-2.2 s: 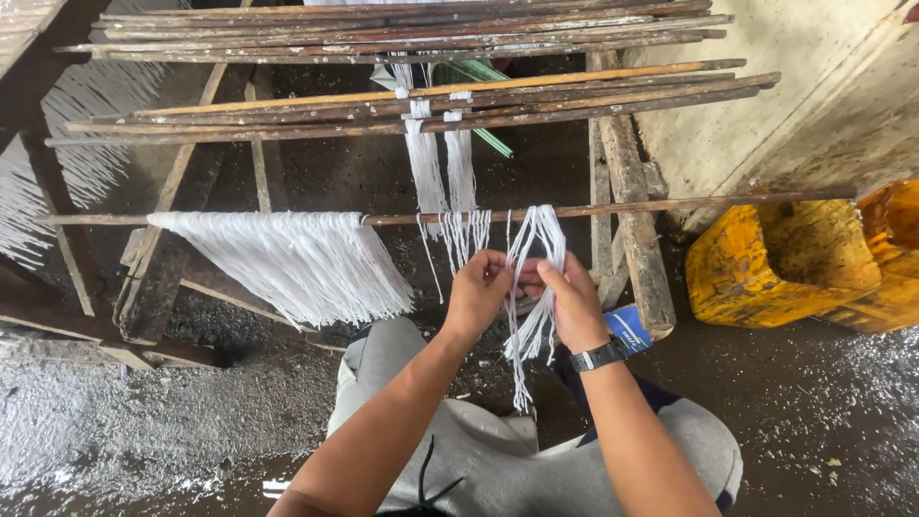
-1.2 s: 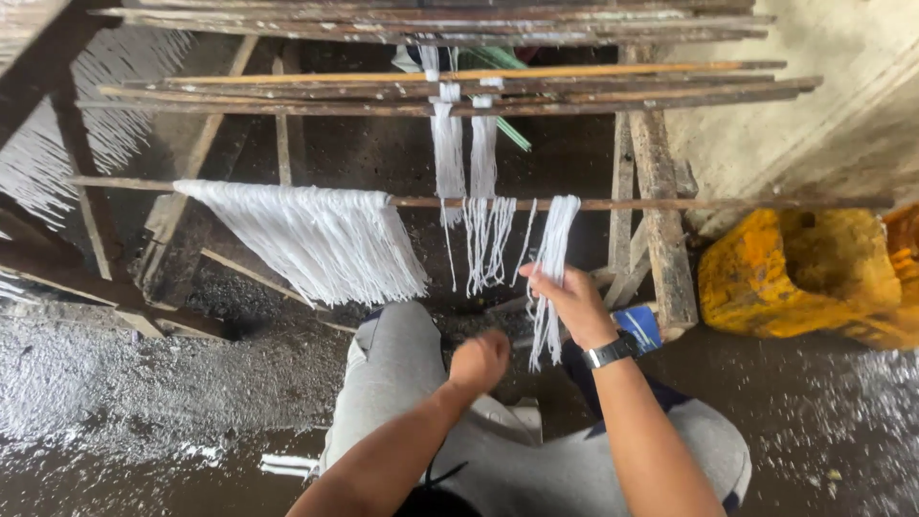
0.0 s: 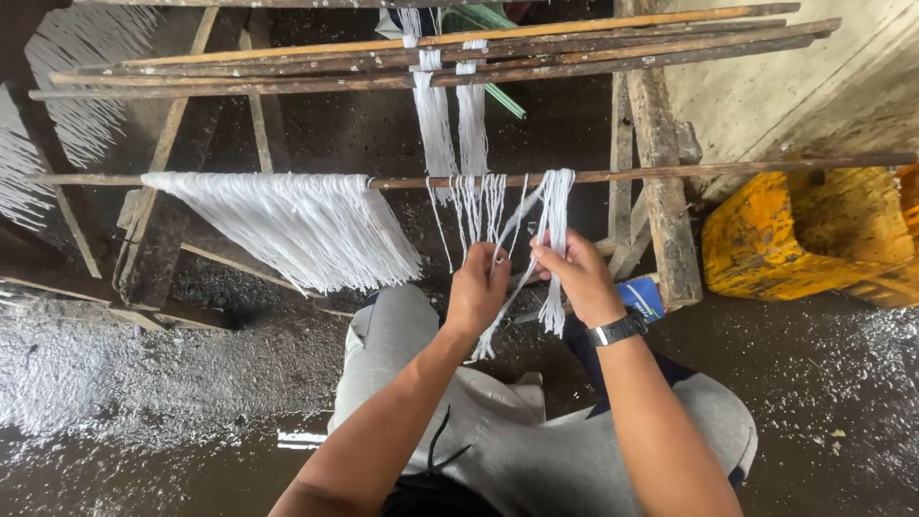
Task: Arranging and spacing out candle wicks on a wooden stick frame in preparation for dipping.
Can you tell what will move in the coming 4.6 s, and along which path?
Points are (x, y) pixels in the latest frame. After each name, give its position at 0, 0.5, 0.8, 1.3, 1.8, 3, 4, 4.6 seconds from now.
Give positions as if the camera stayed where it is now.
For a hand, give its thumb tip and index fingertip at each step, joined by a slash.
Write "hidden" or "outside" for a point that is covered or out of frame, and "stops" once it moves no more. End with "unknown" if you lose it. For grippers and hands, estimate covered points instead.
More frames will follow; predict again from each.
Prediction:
bundle of white candle wicks: (553, 247) (555, 246) (555, 248) (551, 247) (551, 247) (545, 235) (545, 259) (547, 267)
left hand: (505, 265)/(501, 259) (488, 346)/(475, 341) (484, 294)/(484, 296) (526, 274)/(525, 279) (524, 284)/(522, 281) (512, 311)/(503, 317) (480, 281)/(494, 290) (483, 293)/(490, 287)
right hand: (533, 249)/(537, 244) (535, 249)/(539, 244) (533, 256)/(538, 246) (526, 256)/(532, 250) (525, 261)/(534, 258) (530, 258)/(532, 265) (518, 278)/(523, 268) (523, 277)/(525, 271)

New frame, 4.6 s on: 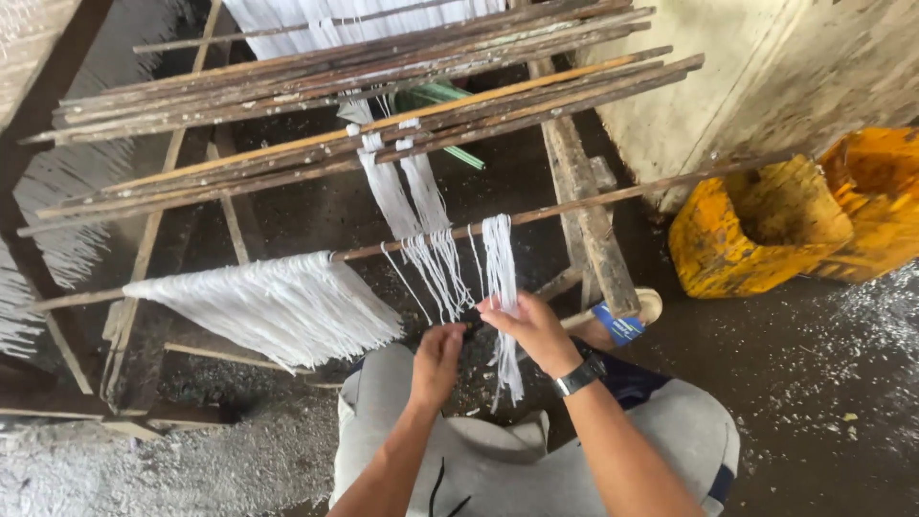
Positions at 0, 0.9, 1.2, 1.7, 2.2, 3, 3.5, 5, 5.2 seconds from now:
bundle of white candle wicks: (503, 299) (513, 291) (508, 295) (519, 290) (513, 294) (521, 290) (514, 289) (507, 287) (507, 289)
left hand: (455, 334)/(462, 327) (491, 336)/(500, 340) (477, 286)/(477, 286) (464, 278)/(468, 275) (508, 290)/(509, 283) (457, 317)/(454, 318) (476, 306)/(477, 305) (493, 345)/(492, 339) (483, 383)/(478, 377)
right hand: (481, 312)/(485, 306) (505, 287)/(500, 290) (499, 291)/(491, 288) (513, 287)/(514, 282) (504, 296)/(505, 291) (517, 282)/(518, 280) (509, 296)/(514, 287) (482, 306)/(483, 302) (484, 304)/(485, 301)

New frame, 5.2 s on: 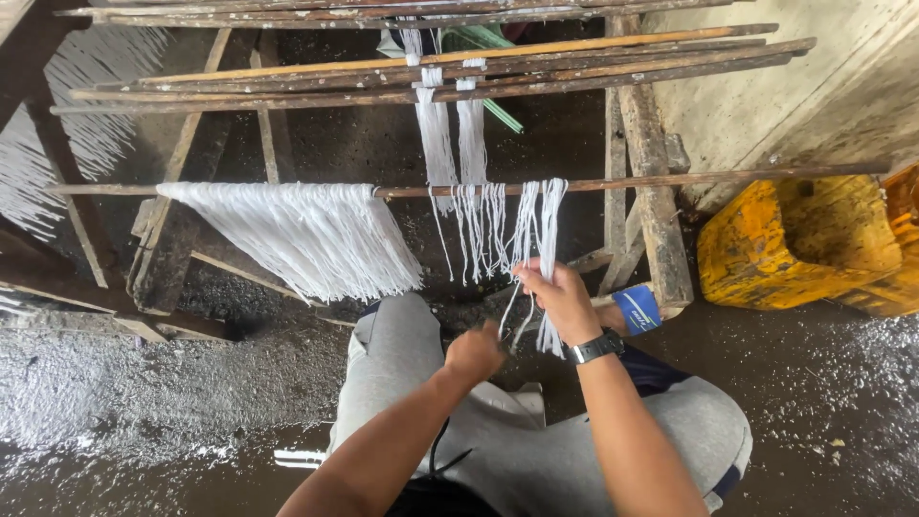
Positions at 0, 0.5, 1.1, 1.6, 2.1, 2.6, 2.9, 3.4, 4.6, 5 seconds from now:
bundle of white candle wicks: (546, 261) (552, 260) (562, 244) (558, 241) (543, 252) (549, 254) (547, 263) (547, 258) (554, 256) (553, 252)
left hand: (497, 351)/(492, 344) (491, 277)/(508, 276) (512, 278)/(518, 268) (545, 242)/(543, 238) (543, 228)/(537, 221) (535, 232)/(536, 234) (536, 295)/(532, 292) (509, 358)/(504, 357) (531, 267)/(527, 265) (551, 294)/(554, 285)
right hand: (520, 273)/(520, 269) (538, 262)/(532, 252) (560, 252)/(558, 244) (558, 256)/(557, 248) (548, 253)/(537, 248) (554, 251)/(544, 242) (541, 259)/(536, 250) (534, 263)/(530, 254) (556, 258)/(556, 251) (554, 256)/(553, 243)

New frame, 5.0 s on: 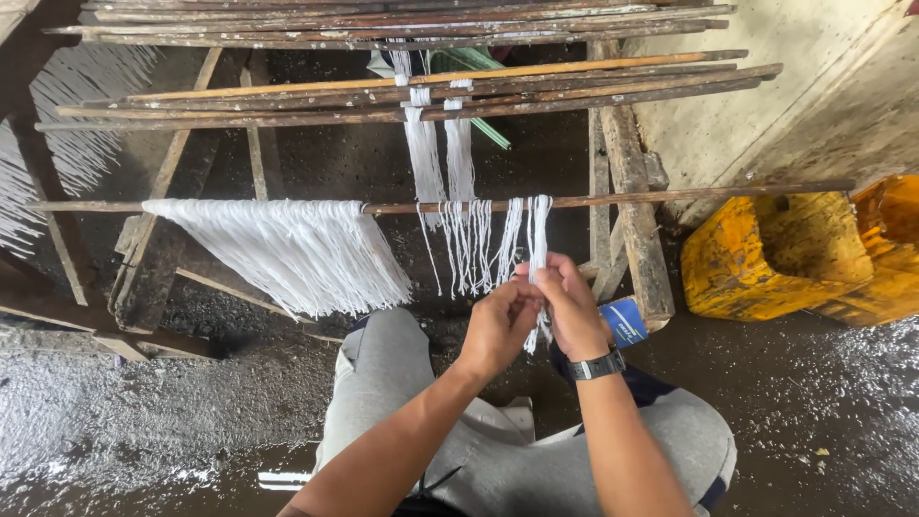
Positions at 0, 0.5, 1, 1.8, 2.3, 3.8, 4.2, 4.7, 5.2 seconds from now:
bundle of white candle wicks: (538, 266) (548, 277) (542, 281) (538, 282) (539, 276) (536, 269) (552, 275) (567, 259) (574, 267)
left hand: (537, 307)/(540, 298) (519, 238)/(524, 243) (511, 307)/(522, 311) (514, 343)/(513, 354) (519, 275)/(517, 269) (521, 261)/(516, 255) (488, 271)/(503, 276) (482, 292)/(480, 273) (494, 221)/(501, 220)
right hand: (539, 270)/(538, 257) (556, 264)/(544, 261) (517, 288)/(517, 279) (527, 274)/(520, 279) (517, 281)/(525, 279) (522, 282)/(521, 274) (544, 267)/(542, 269) (561, 262)/(561, 251) (570, 260)/(566, 249)

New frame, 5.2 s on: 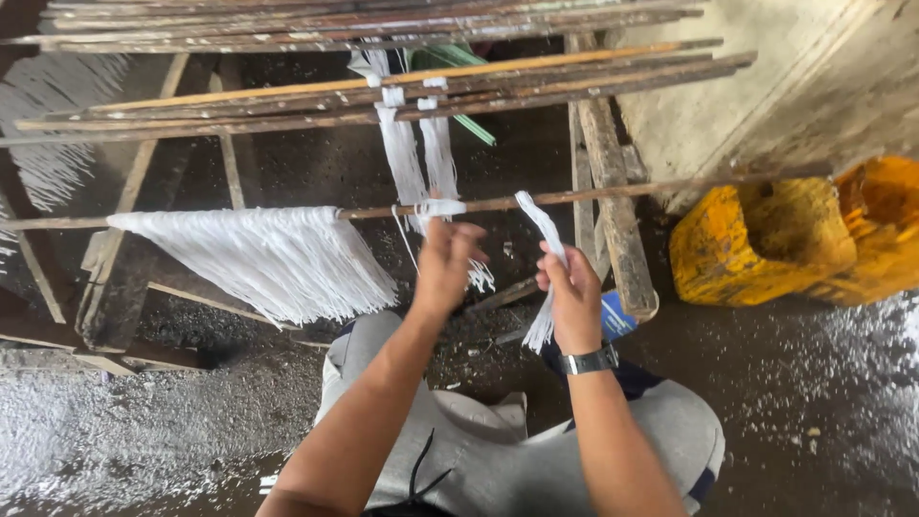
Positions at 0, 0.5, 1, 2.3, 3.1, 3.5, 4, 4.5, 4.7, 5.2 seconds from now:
bundle of white candle wicks: (554, 264) (514, 269) (521, 269) (528, 274) (524, 267) (524, 266) (509, 236) (556, 257) (532, 272) (534, 270)
small group of white candle wicks: (445, 238) (423, 248) stops
left hand: (469, 221)/(477, 219) (511, 257)/(509, 252) (511, 265)/(516, 265) (467, 230)/(472, 228) (501, 264)/(500, 256) (496, 248)/(498, 249) (479, 237)/(503, 247) (501, 273)/(517, 287) (492, 293)/(506, 304) (496, 313)/(495, 313)
right hand: (550, 257)/(545, 246) (521, 272)/(520, 265) (518, 268)/(518, 262) (537, 259)/(528, 260) (523, 269)/(530, 266) (538, 260)/(542, 261) (508, 222)/(499, 227) (545, 232)/(532, 244) (500, 270)/(494, 266) (493, 288)/(496, 279)

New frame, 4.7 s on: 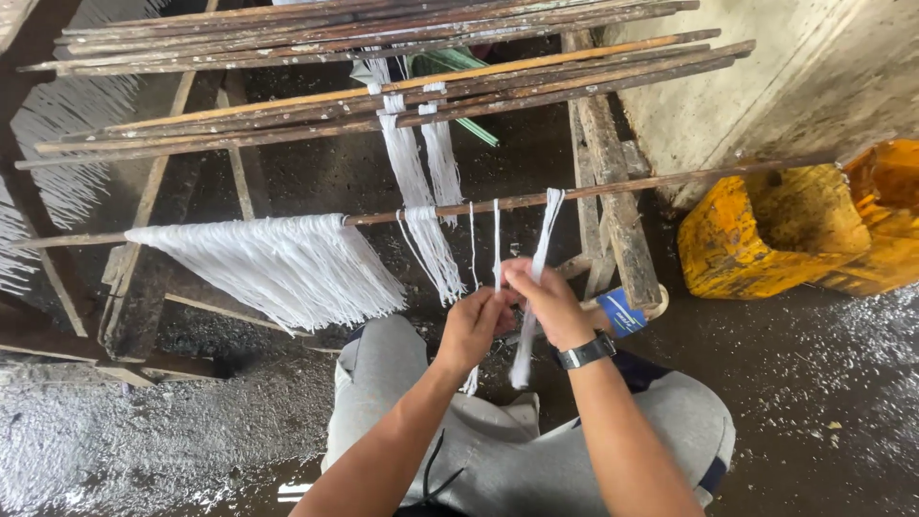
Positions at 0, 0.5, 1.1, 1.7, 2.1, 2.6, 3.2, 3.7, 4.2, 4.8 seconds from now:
bundle of white candle wicks: (538, 273) (541, 270) (543, 270) (545, 270) (550, 264) (547, 274) (543, 268) (536, 274) (535, 272) (560, 269)
left hand: (499, 295)/(514, 305) (503, 314)/(503, 314) (486, 301)/(491, 311) (456, 308)/(470, 310) (392, 284)/(411, 292) (466, 320)/(469, 322) (488, 295)/(487, 301) (502, 356)/(500, 361) (484, 377)/(477, 393) (490, 244)/(483, 222)
right hand: (506, 272)/(500, 268) (500, 289)/(503, 280) (507, 294)/(507, 281) (511, 295)/(510, 286) (526, 286)/(526, 278) (516, 294)/(514, 290) (513, 291)/(511, 291) (494, 287)/(492, 282) (495, 284)/(491, 281) (525, 270)/(521, 273)

